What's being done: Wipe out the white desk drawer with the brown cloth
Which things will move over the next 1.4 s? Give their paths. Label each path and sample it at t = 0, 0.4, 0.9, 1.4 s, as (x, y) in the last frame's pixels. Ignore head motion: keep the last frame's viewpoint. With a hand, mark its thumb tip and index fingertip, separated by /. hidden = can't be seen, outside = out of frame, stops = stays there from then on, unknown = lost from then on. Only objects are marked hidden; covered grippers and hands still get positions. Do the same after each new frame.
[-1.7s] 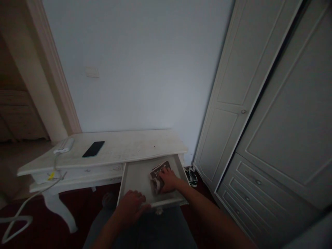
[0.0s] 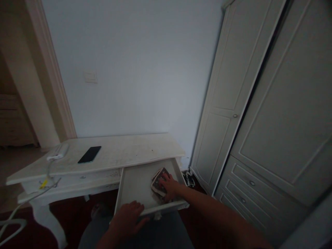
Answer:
brown patterned cloth: (161, 183) (161, 182) (148, 174) (129, 193)
right hand: (166, 202)/(158, 185) (168, 200)/(158, 181) (144, 182)/(147, 167) (136, 205)/(127, 194)

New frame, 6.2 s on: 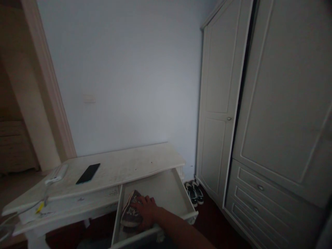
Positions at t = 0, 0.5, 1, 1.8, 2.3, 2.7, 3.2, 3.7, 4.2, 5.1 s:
brown patterned cloth: (133, 211) (140, 207) (158, 191) (130, 210) (151, 204) (159, 185) (131, 206) (144, 216) (158, 202) (137, 201)
right hand: (136, 233)/(130, 204) (146, 223)/(137, 206) (153, 202)/(155, 183) (134, 226)/(126, 213) (159, 219)/(150, 201) (155, 194)/(159, 179) (128, 225)/(126, 202) (154, 229)/(144, 218) (155, 207)/(156, 187) (170, 236)/(171, 226)

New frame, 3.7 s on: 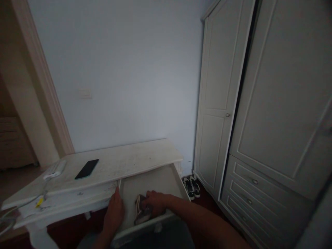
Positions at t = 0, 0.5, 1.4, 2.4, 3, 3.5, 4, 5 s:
brown patterned cloth: (142, 210) (156, 196) (135, 196) (138, 188) (167, 188) (141, 211) (139, 204) (148, 192)
left hand: (120, 201)/(118, 187) (125, 197)/(123, 186) (138, 198)/(136, 185) (145, 187)/(137, 180) (172, 192)/(169, 181) (140, 219)/(145, 201) (142, 207)/(140, 188) (156, 195)/(154, 181)
right hand: (152, 221)/(143, 211) (153, 201)/(155, 182) (167, 228)/(168, 219) (167, 228)/(168, 219) (167, 227)/(168, 218) (169, 222)/(169, 215) (170, 223)/(170, 216) (169, 226)/(169, 216)

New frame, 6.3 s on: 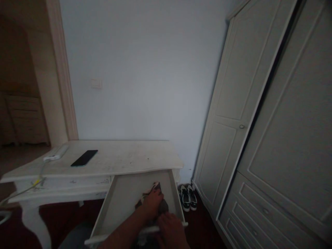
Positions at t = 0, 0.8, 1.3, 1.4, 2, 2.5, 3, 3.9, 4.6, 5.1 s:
brown patterned cloth: (155, 202) (125, 211) (124, 211) (124, 211) (124, 211) (124, 210) (128, 212) (131, 211) (125, 205) (129, 193)
left hand: (158, 213)/(162, 199) (124, 227)/(134, 210) (127, 223)/(135, 208) (127, 224)/(135, 208) (128, 224)/(135, 208) (127, 224)/(136, 207) (132, 227)/(133, 208) (133, 228)/(139, 207) (119, 221)/(132, 189) (136, 191)/(132, 180)

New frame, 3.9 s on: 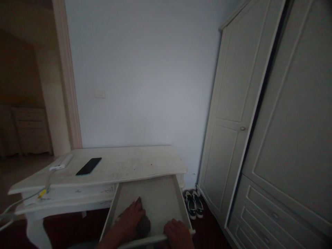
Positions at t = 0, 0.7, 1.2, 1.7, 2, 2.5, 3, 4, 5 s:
brown patterned cloth: (137, 220) (130, 214) (134, 202) (163, 207) (151, 226) (129, 217) (130, 224) (92, 210) (93, 231)
left hand: (139, 238)/(144, 216) (125, 232)/(137, 197) (141, 199)/(136, 188) (167, 215)/(169, 199) (153, 240)/(162, 218) (127, 225)/(134, 203) (122, 243)/(136, 222) (96, 213)/(96, 197) (98, 222)/(101, 231)
right hand: (163, 248)/(165, 234) (165, 246)/(165, 234) outside/(164, 237) outside/(165, 242) outside/(166, 240) (164, 248)/(165, 237) (165, 244)/(166, 235) (166, 245)/(165, 233) (165, 243)/(163, 232)

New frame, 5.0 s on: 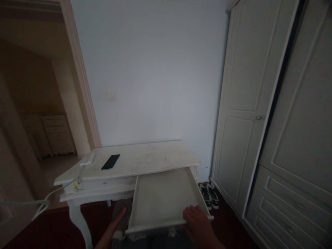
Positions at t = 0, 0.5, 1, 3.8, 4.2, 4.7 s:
brown patterned cloth: (121, 216) (131, 199) (139, 186) hidden (145, 206) (149, 205)

